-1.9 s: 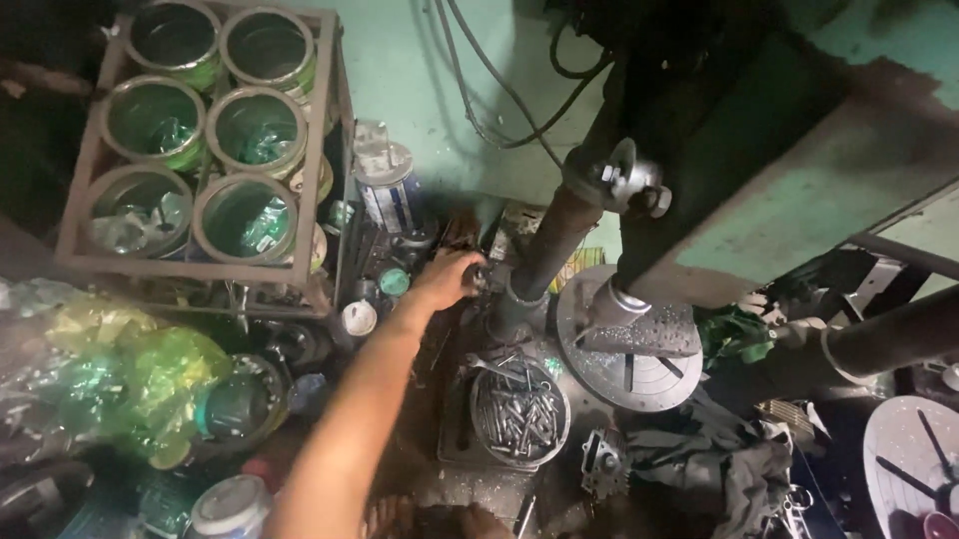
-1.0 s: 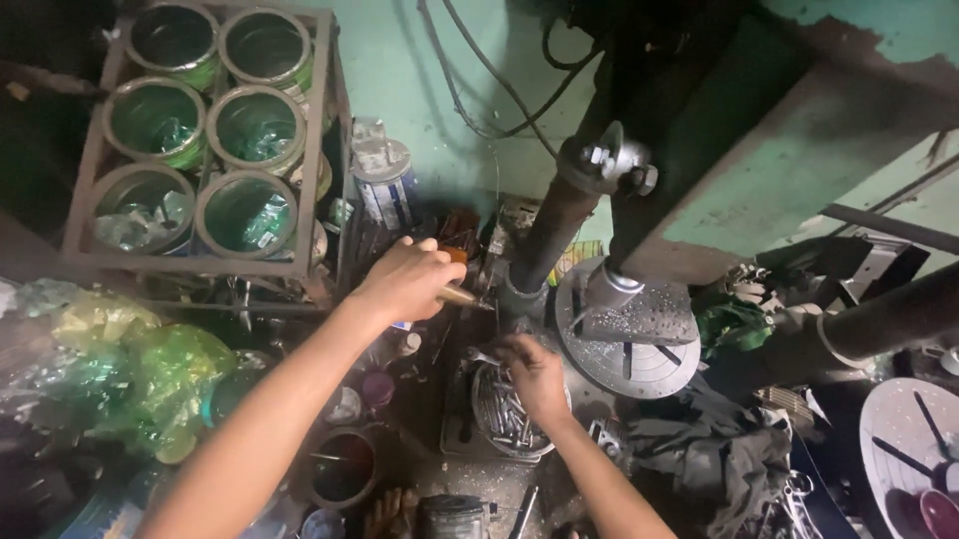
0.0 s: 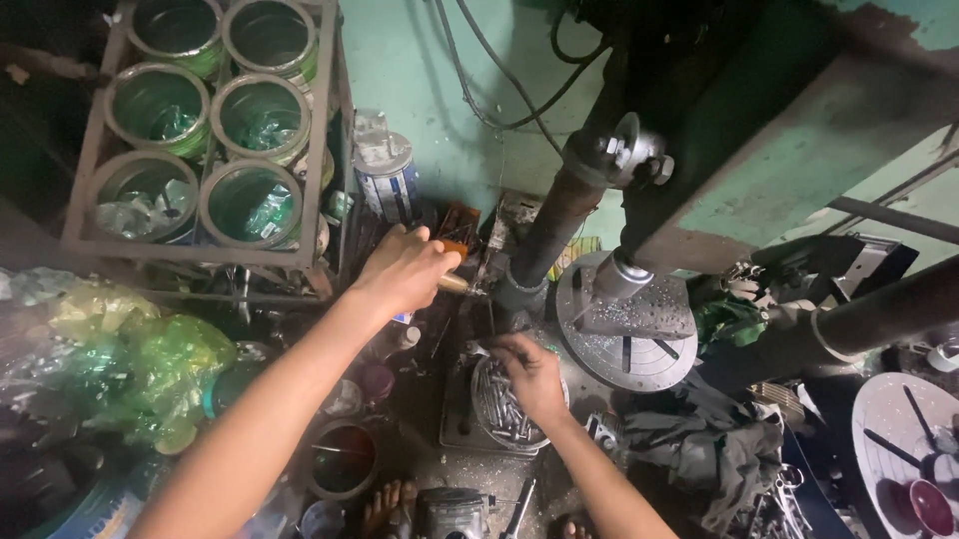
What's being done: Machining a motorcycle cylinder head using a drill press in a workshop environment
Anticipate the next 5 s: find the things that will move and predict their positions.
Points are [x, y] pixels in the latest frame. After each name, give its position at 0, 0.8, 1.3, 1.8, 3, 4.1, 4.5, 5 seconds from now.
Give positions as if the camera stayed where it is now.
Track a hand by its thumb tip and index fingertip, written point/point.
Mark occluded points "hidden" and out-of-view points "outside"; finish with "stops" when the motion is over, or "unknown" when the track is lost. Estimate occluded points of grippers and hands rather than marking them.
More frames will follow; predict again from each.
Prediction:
silver motorcycle cylinder head: [453, 515] [518, 533] [478, 499] [567, 501] outside outside outside outside
thin steel engine valve: [479, 349] [707, 465] hidden hidden outside hidden hidden hidden
left hand: [431, 286]/[445, 270] [524, 514]/[470, 489] [480, 526]/[443, 497] [501, 487]/[508, 471] [594, 516]/[585, 491] outside/[581, 483] outside/[580, 497] outside
right hand: [494, 353]/[491, 344] [717, 485]/[712, 473] outside/[786, 534] outside outside outside/[652, 495] outside/[710, 520] outside/[709, 496]

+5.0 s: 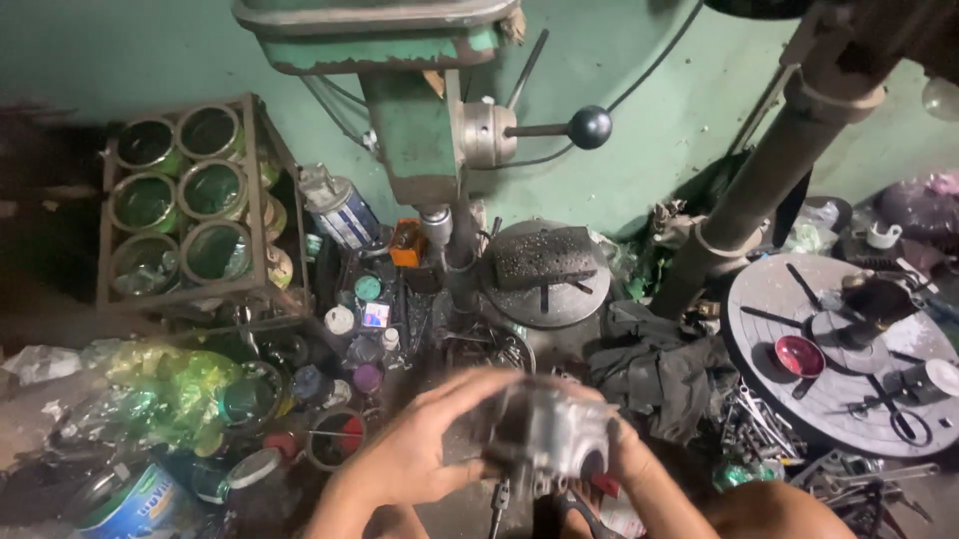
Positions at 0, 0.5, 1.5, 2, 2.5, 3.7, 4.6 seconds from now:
silver motorcycle cylinder head: [539, 430] [523, 447] [546, 448] [557, 438] [484, 412] [462, 423] [466, 350]
left hand: [503, 470]/[513, 373] [488, 490]/[479, 401] [505, 498]/[503, 422] [514, 465]/[525, 420] [461, 443]/[454, 381] [462, 458]/[437, 389] [440, 324]/[444, 336]
right hand: [587, 393]/[528, 359] [566, 406]/[512, 421] [590, 395]/[526, 408] [600, 401]/[536, 419] [536, 376]/[475, 391] [516, 364]/[457, 383] [485, 339]/[513, 340]

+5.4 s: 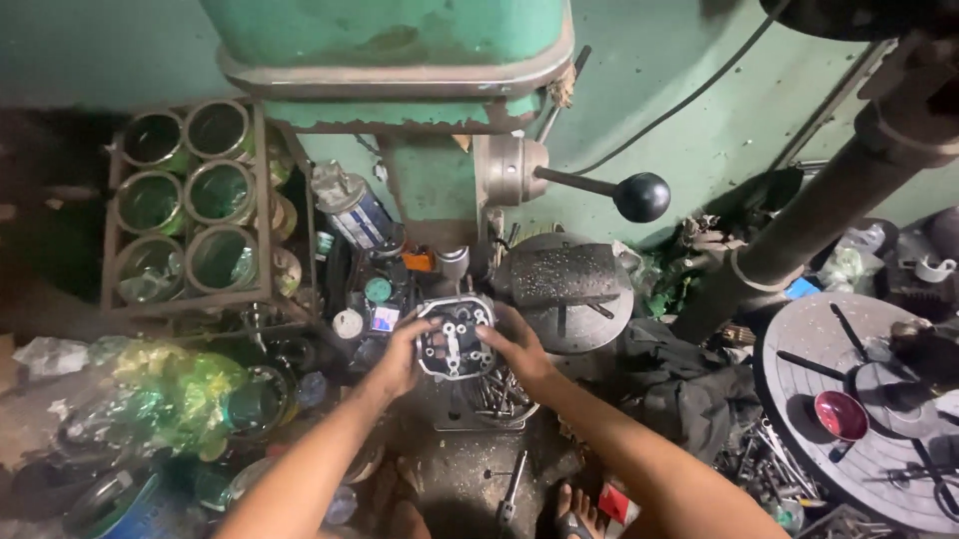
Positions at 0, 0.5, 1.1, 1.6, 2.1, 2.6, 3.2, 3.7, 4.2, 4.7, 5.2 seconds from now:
silver motorcycle cylinder head: [456, 337] [458, 324] [456, 317] [454, 309] [456, 305] [455, 306] [455, 307] [454, 306] [460, 351] [455, 396] [409, 415]
left hand: [449, 319]/[445, 305] [443, 312]/[448, 302] [449, 295]/[450, 301] [423, 259]/[443, 280] [428, 257]/[446, 273] [428, 259]/[447, 273] [430, 257]/[448, 272] [434, 253]/[450, 271] [456, 295]/[451, 317] [448, 392]/[420, 384] [367, 433]/[400, 405]
right hand: [468, 324]/[490, 303] [466, 314]/[481, 290] [463, 304]/[480, 288] [474, 278]/[480, 278] [475, 277]/[479, 280] [453, 286]/[481, 278] [461, 288]/[480, 280] [447, 291]/[476, 279] [447, 340]/[497, 333] [436, 444]/[478, 388] [502, 439]/[502, 448]

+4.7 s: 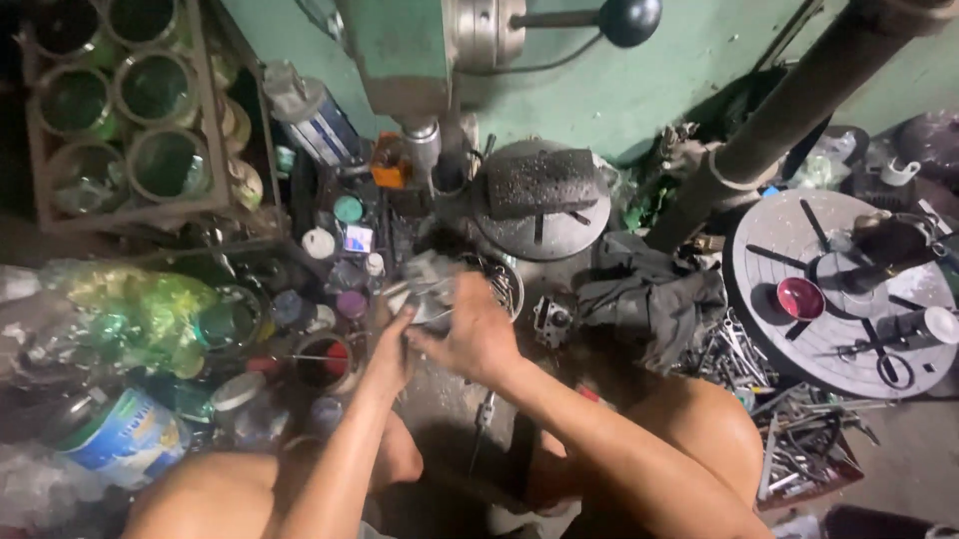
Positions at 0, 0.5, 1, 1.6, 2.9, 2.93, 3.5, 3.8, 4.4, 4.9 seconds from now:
silver motorcycle cylinder head: [429, 293] [385, 323] [378, 319] [405, 311] [431, 358] [434, 357] [425, 360] [432, 360] [425, 370] [465, 371]
thin steel engine valve: hidden hidden hidden [370, 429] [431, 374] [432, 374] [433, 374] [444, 377] [452, 393] [478, 392]
left hand: [421, 290]/[393, 289] [343, 339]/[375, 314] [322, 325]/[368, 304] [336, 354]/[380, 344] [359, 362]/[375, 368] [361, 359]/[376, 365] [374, 355]/[377, 362] [378, 355]/[384, 359] [384, 382]/[388, 373] [404, 365]/[435, 372]
right hand: [411, 335]/[452, 283] [478, 345]/[479, 354] [451, 381]/[442, 374] [392, 459]/[375, 463] [436, 397]/[429, 385] [437, 397]/[429, 389] [460, 402]/[433, 402] [453, 393]/[446, 391] [481, 396]/[447, 402] [520, 410]/[484, 411]

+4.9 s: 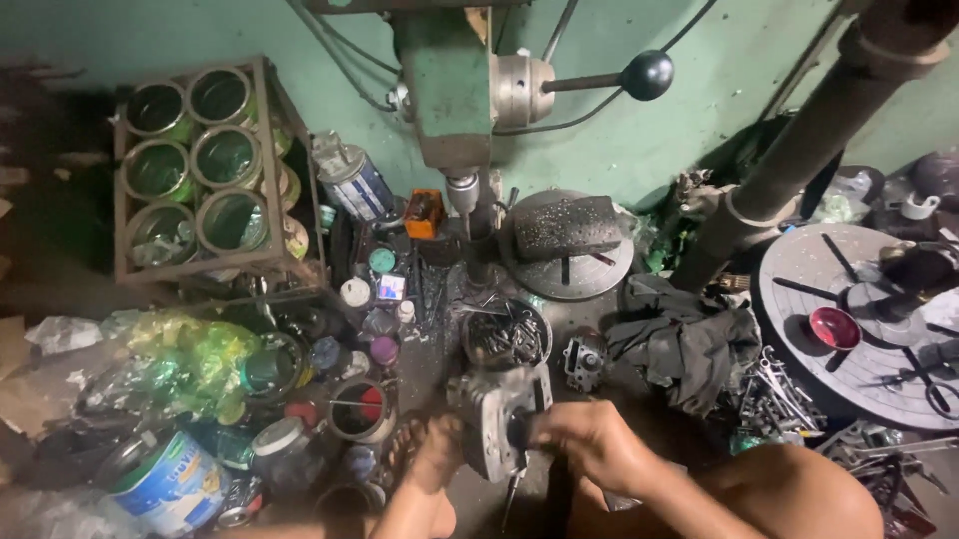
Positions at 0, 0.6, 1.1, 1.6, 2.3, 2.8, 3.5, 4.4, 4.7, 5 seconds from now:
silver motorcycle cylinder head: [501, 418] [473, 337] [506, 319] [469, 278] [464, 251] [464, 234] [462, 237] stops
left hand: [440, 411]/[470, 419] [494, 355]/[422, 311] [488, 287]/[474, 281] [455, 231]/[461, 244] [447, 200]/[453, 215] [445, 181]/[454, 198] [442, 185]/[458, 202] [442, 191]/[456, 207] stops
right hand: [566, 446]/[531, 446] [542, 337]/[519, 347] [529, 273]/[504, 290] [492, 232]/[483, 251] [489, 203]/[474, 227] [482, 182]/[471, 217] [477, 191]/[470, 221] [477, 191]/[470, 218] stops

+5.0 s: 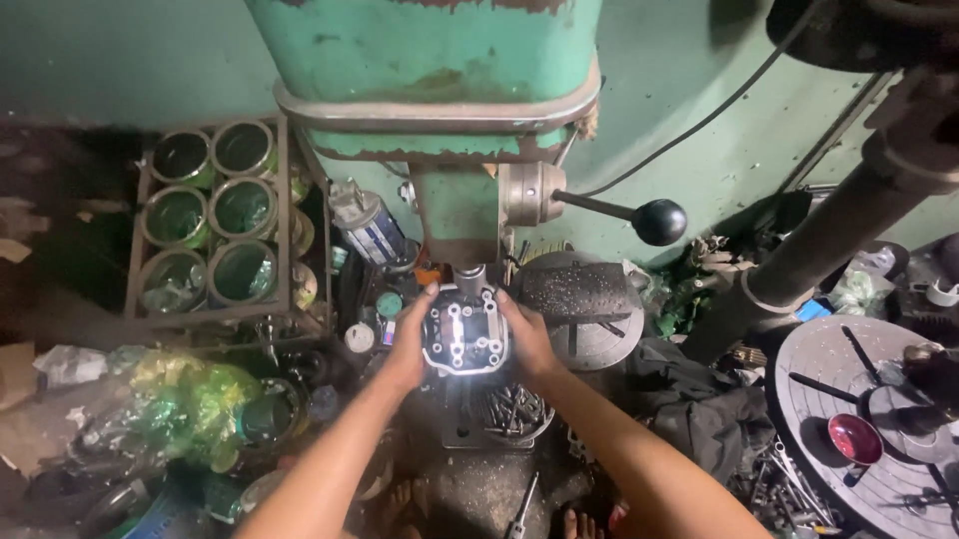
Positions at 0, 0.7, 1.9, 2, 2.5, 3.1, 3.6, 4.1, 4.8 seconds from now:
silver motorcycle cylinder head: [465, 329] [464, 329] [464, 334] [464, 334] [466, 368] [490, 453] [469, 469] [476, 475] [476, 488]
left hand: [450, 282]/[461, 290] [445, 280]/[457, 290] [449, 286]/[461, 295] [446, 285]/[457, 295] [467, 313]/[463, 334] [496, 444]/[471, 409] [426, 440]/[469, 445] [445, 453]/[483, 448] [445, 481]/[476, 438]
right hand: [483, 290]/[475, 308] [480, 289]/[474, 307] [482, 293]/[476, 313] [481, 291]/[475, 310] [478, 327]/[488, 347] [497, 459]/[503, 437] [537, 523]/[515, 512] outside [516, 538]/outside

